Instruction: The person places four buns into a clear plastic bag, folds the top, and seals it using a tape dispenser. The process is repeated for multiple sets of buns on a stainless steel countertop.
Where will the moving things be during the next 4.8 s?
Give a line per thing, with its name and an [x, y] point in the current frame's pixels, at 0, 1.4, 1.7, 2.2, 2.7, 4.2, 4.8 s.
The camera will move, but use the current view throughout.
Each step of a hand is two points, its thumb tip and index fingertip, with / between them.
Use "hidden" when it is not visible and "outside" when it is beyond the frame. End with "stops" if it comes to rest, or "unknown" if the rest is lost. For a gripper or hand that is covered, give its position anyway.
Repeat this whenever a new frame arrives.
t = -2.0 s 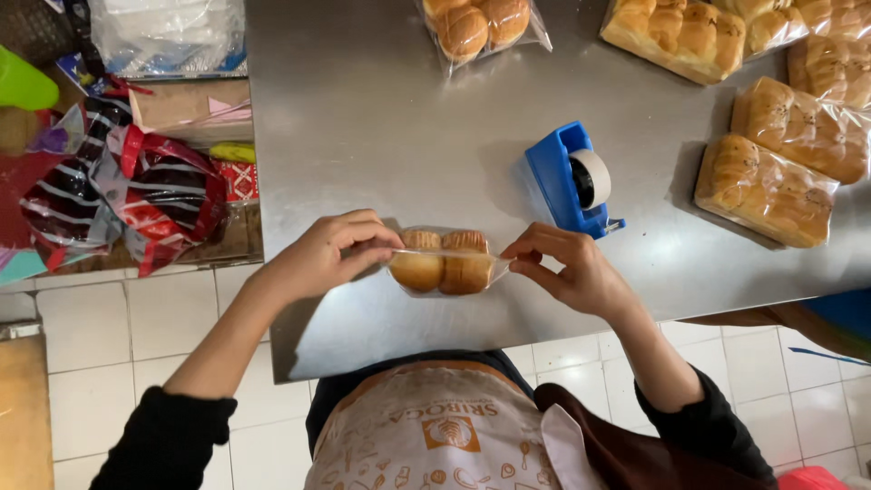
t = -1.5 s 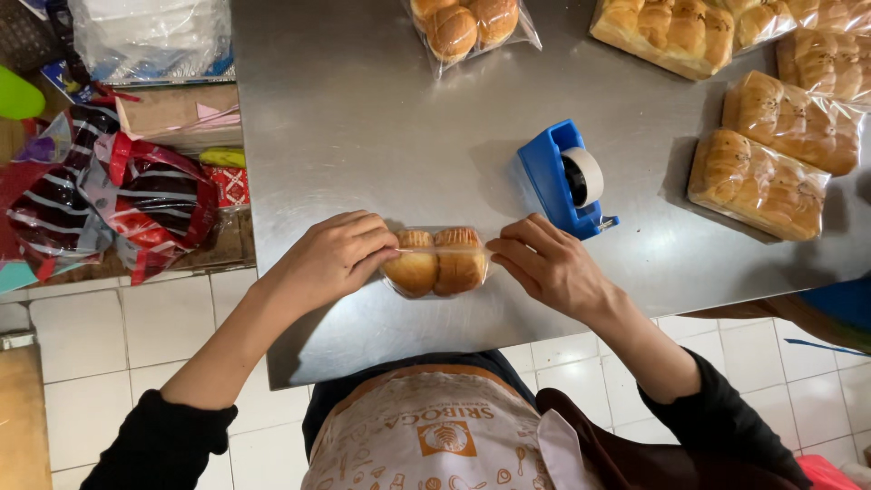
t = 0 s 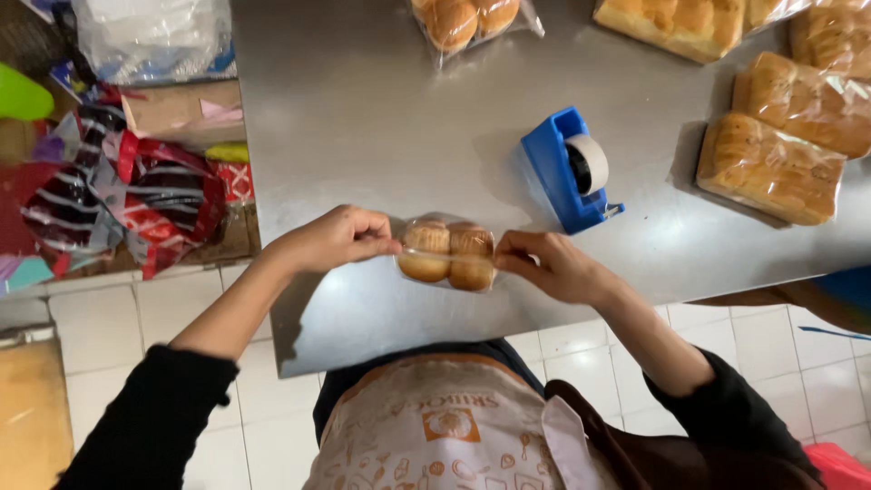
clear bag of four buns: [446, 253] [481, 244] stops
left hand: [399, 248]/[377, 256] [477, 237]/[462, 245] [476, 236]/[461, 244] [475, 235]/[464, 246] [467, 235]/[458, 230] [452, 233]/[443, 238] [451, 227]/[412, 219]
right hand: [495, 262]/[505, 268] [630, 225]/[621, 236] [637, 210]/[636, 215] [531, 227]/[515, 207] [544, 234]/[545, 258] [499, 181]/[490, 142] [549, 251]/[559, 280]

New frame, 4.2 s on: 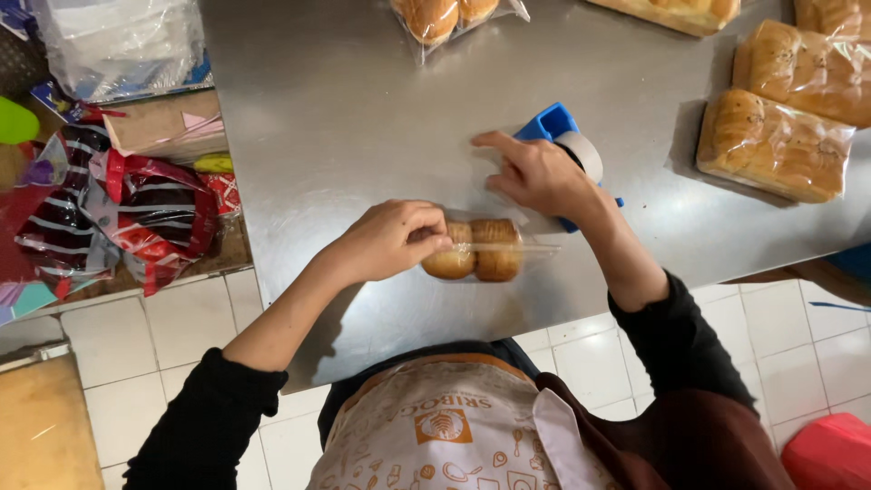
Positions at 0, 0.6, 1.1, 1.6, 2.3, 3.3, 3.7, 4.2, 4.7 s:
clear bag of four buns: [471, 249] [474, 249] [476, 252] [471, 258] [412, 266] [459, 296] [470, 322] stops
left hand: [443, 242]/[434, 247] [442, 235]/[401, 228] [423, 228]/[416, 194] [420, 227]/[417, 209] [432, 222]/[426, 185] [490, 258]/[485, 244] [511, 287]/[495, 282] [514, 290]/[481, 203] [519, 315]/[508, 296]
right hand: [490, 183]/[477, 142] [546, 251]/[558, 280] [604, 200]/[603, 202] [607, 192]/[608, 180] [583, 208]/[581, 193] [641, 211]/[638, 216] [512, 263]/[519, 271] [500, 264]/[499, 251] [504, 265]/[499, 267]

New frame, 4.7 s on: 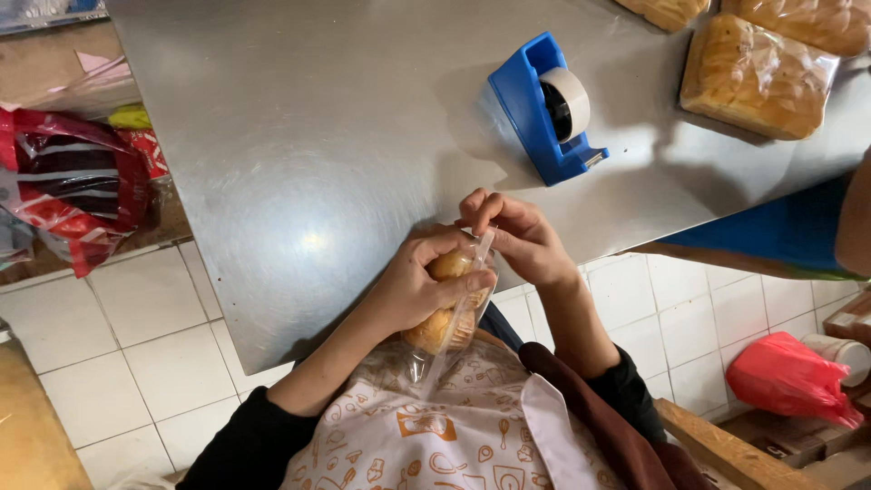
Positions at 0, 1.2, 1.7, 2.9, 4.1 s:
clear bag of four buns: [446, 297] [408, 259] [398, 253] [426, 274] [417, 264]
left hand: [499, 285]/[486, 263] [364, 317]/[341, 303] [423, 182]/[420, 192] [461, 273]/[458, 228] [461, 209]/[455, 199]
right hand: [480, 229]/[475, 231] [482, 171]/[478, 205] [597, 150]/[599, 150] [506, 205]/[510, 182] [480, 197]/[464, 186]

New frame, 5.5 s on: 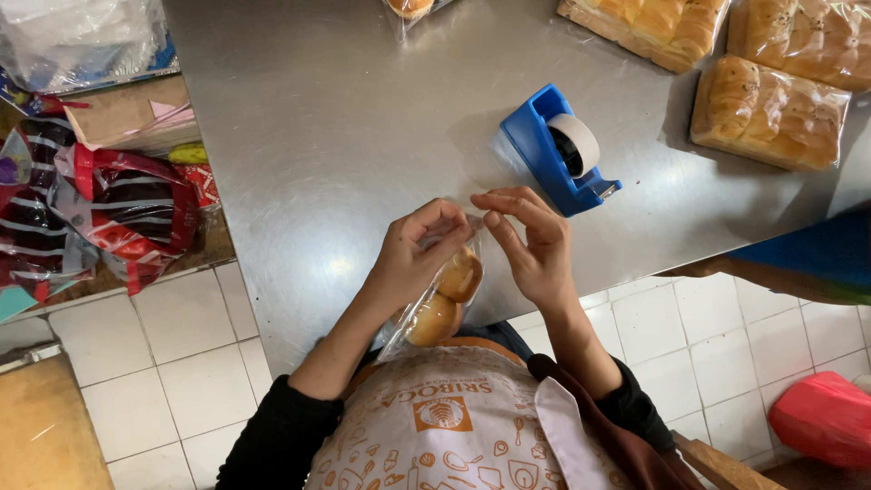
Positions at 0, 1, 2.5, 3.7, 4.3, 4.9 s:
clear bag of four buns: [442, 293] [439, 295] [447, 308] outside stops
clear bag of four buns: hidden hidden hidden outside [289, 127] [388, 236]
left hand: [470, 233]/[469, 231] [481, 280]/[479, 251] [479, 310]/[472, 276] [290, 263]/[276, 236] [283, 264]/[241, 234] [369, 301]/[358, 315]
right hand: [488, 211]/[475, 199] [469, 226]/[456, 205] [500, 277]/[491, 289] outside [311, 35]/[321, 50] [439, 276]/[446, 283]

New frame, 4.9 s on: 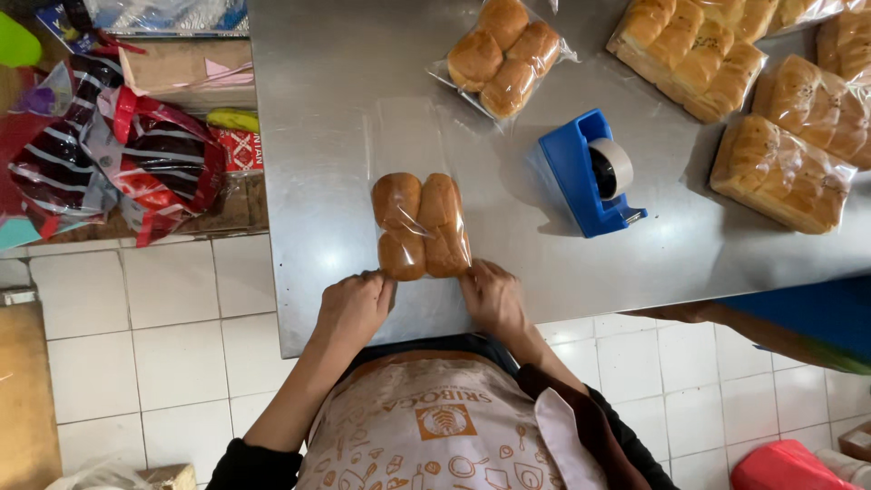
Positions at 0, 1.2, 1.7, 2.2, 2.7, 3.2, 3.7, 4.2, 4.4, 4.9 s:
clear bag of four buns: [421, 226] [393, 226] [389, 224] [391, 215] [434, 273] [427, 172] [413, 147] [425, 169] [438, 243] [402, 107]
left hand: [392, 285]/[378, 298] [392, 284]/[393, 190] [395, 284]/[391, 185] [404, 264]/[387, 172] [384, 238]/[378, 226] [361, 161]/[367, 153] [374, 255]/[375, 229] [375, 238]/[384, 234] [359, 208]/[367, 194] [342, 201]/[345, 196]
right hand: [463, 272]/[468, 280] [510, 206]/[508, 209] [414, 271]/[386, 221] [440, 239]/[414, 217] [483, 235]/[476, 239] [534, 145]/[528, 144] [462, 244]/[460, 227] [498, 227]/[497, 227] [542, 191]/[537, 186] [479, 196]/[477, 191]

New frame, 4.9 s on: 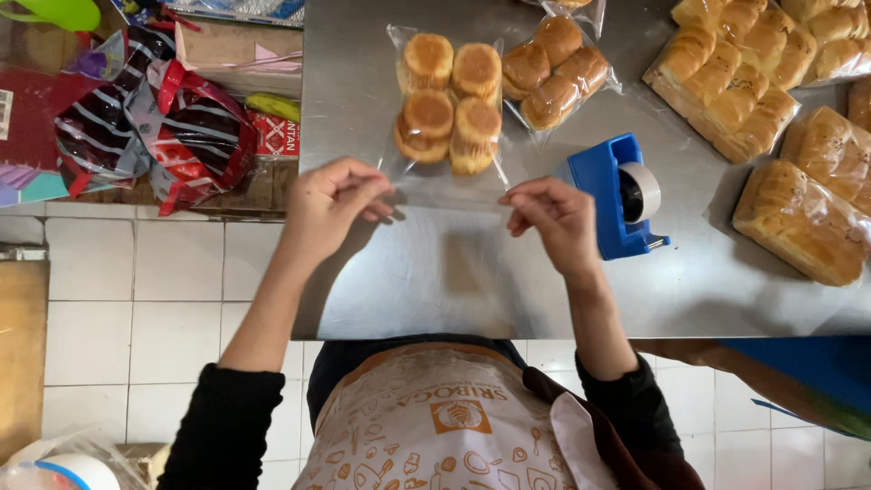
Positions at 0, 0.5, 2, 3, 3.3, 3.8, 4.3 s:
clear bag of four buns: [449, 105] [444, 154] [452, 184] [452, 188] [457, 167] [461, 200] [453, 211]
left hand: [381, 186]/[384, 182] [392, 230]/[387, 230] [399, 254]/[384, 257] [387, 247]/[394, 250] [399, 222]/[395, 226] [413, 265]/[410, 247] [398, 257]/[397, 258]
right hand: [512, 200]/[511, 194] [492, 239]/[499, 242] [470, 267]/[488, 271] [488, 264]/[481, 265] [488, 246]/[487, 248] [504, 274]/[507, 266] [501, 276]/[500, 280]

